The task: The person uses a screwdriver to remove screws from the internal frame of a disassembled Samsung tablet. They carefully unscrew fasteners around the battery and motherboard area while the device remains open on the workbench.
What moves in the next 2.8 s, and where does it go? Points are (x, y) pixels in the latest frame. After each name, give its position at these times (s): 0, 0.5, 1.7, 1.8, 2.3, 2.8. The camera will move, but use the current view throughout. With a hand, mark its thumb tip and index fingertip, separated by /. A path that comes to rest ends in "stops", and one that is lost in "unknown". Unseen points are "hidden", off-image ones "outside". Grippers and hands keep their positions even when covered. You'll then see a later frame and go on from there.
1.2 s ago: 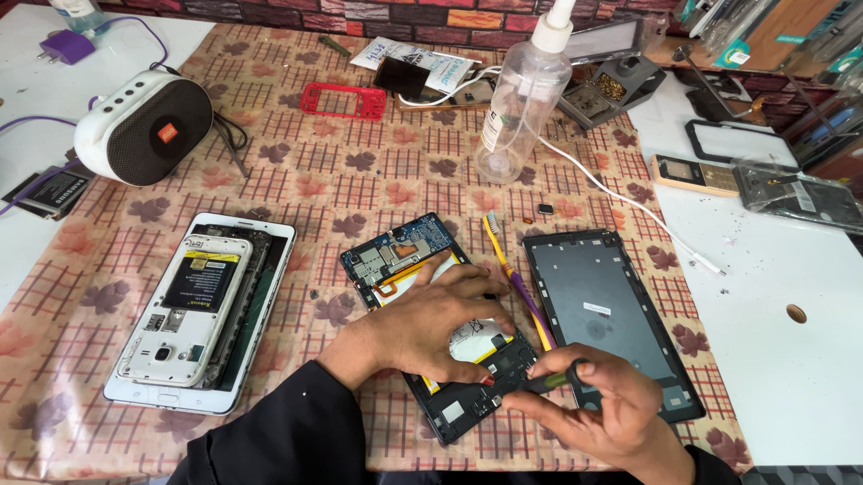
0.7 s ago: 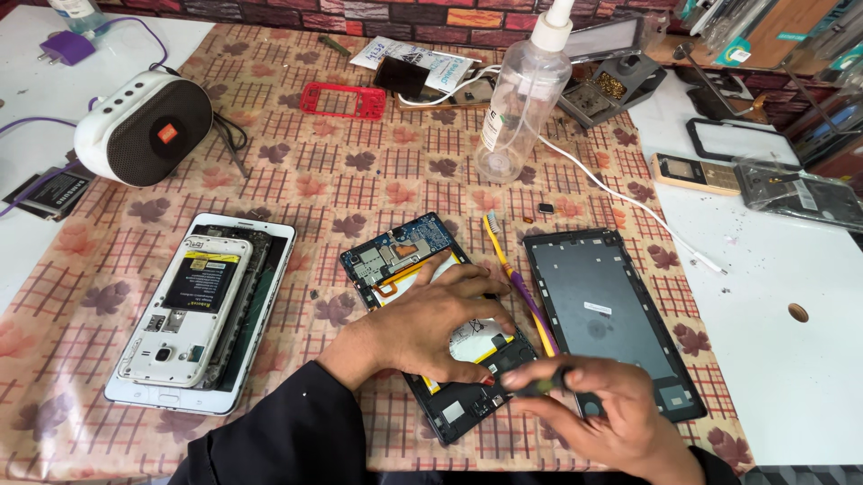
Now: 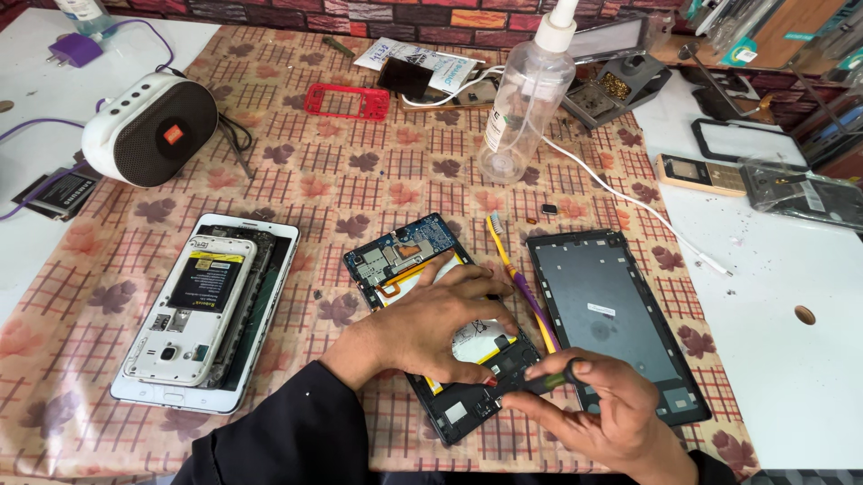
green and black precision screwdriver: (546, 383) (545, 378) (559, 370) (561, 375) (582, 366) (750, 375)
left hand: (481, 389)/(510, 337) (486, 387)/(514, 332) (492, 380)/(522, 328) stops
right hand: (521, 405)/(570, 357) (537, 406)/(563, 361) (570, 386)/(591, 348) (561, 398)/(582, 356) (567, 382)/(619, 338) (711, 374)/(729, 366)

